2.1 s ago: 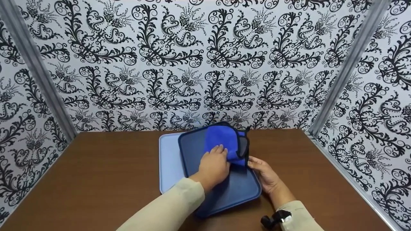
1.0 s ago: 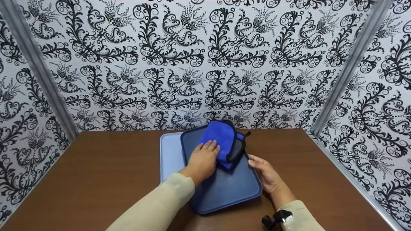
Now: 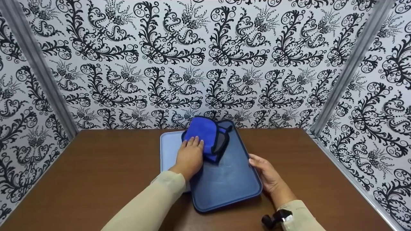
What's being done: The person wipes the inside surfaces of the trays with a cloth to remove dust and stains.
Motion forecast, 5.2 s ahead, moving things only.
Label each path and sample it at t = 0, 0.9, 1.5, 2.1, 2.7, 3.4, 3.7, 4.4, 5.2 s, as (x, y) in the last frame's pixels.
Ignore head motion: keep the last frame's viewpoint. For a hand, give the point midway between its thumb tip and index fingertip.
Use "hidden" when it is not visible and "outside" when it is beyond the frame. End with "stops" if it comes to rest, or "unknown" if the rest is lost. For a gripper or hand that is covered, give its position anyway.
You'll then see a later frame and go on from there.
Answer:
blue cloth with black trim: (205, 139) (213, 141) (222, 145) (229, 149) (224, 149) (211, 145) (211, 145) (215, 146) (226, 152)
left hand: (202, 149) (215, 153) (224, 158) (232, 160) (222, 159) (211, 155) (210, 155) (217, 157) (226, 164)

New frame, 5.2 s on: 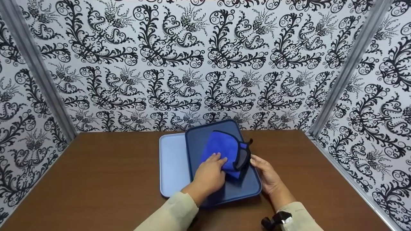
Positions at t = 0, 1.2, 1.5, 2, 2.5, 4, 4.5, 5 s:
blue cloth with black trim: (225, 154) (219, 156) (213, 154) (211, 152) (211, 153) (223, 162) (220, 164) (211, 161)
left hand: (226, 166) (214, 166) (209, 164) (206, 162) (208, 164) (224, 174) (225, 177) (216, 171)

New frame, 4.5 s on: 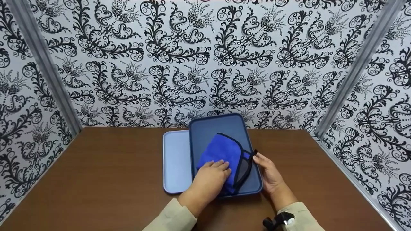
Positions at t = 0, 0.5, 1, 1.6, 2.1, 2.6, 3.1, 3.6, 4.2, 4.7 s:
dark blue tray: (223, 154) (225, 153) (226, 151) (228, 149) (228, 148) (230, 148) (232, 147) (233, 146) (236, 146) (238, 145)
blue cloth with black trim: (224, 162) (215, 158) (207, 155) (213, 156) (221, 161) (227, 163) (219, 160) (211, 157) (216, 160) (222, 162)
left hand: (228, 175) (219, 169) (211, 164) (218, 168) (227, 173) (230, 178) (222, 173) (216, 169) (222, 177) (227, 178)
right hand: (253, 157) (254, 155) (255, 155) (257, 154) (257, 154) (259, 154) (260, 153) (261, 153) (263, 153) (265, 152)

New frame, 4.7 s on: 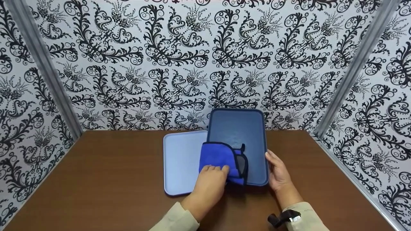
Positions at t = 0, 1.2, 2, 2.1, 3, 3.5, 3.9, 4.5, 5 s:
dark blue tray: (238, 146) (257, 146) (265, 152) (266, 154) stops
blue cloth with black trim: (222, 164) (200, 159) (176, 157) (174, 156) (161, 154) (151, 151) stops
left hand: (227, 179) (193, 152) (167, 149) (166, 149) (151, 149) (140, 147) stops
right hand: (265, 153) (284, 150) (293, 153) (292, 154) (292, 159) (292, 158) (277, 145) (244, 142) (224, 151)

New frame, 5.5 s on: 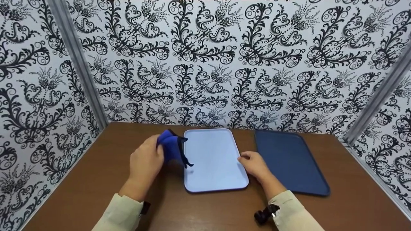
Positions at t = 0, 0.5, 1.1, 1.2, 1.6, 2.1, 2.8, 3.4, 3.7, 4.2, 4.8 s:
light blue tray: (213, 159) (213, 159) (213, 159) (214, 159) (213, 159) (213, 159) (211, 154) (210, 156) (212, 154) (209, 162) (212, 150)
blue cloth with black trim: (172, 146) (173, 147) (174, 148) (174, 148) (174, 148) (173, 149) (168, 146) (166, 144) (161, 145) (161, 142) (184, 146)
left hand: (161, 142) (162, 143) (163, 143) (163, 144) (163, 144) (163, 144) (157, 143) (155, 144) (151, 143) (151, 142) (181, 154)

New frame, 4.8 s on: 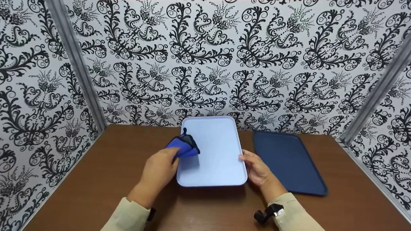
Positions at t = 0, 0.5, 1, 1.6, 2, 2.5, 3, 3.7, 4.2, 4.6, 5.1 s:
blue cloth with black trim: (183, 147) (179, 149) (177, 148) (180, 147) (192, 149) (205, 152) (213, 155) (207, 155) (196, 152) (186, 150) (184, 147)
left hand: (180, 155) (185, 163) (186, 161) (193, 161) (208, 160) (219, 166) (226, 171) (214, 173) (202, 170) (193, 165) (191, 160)

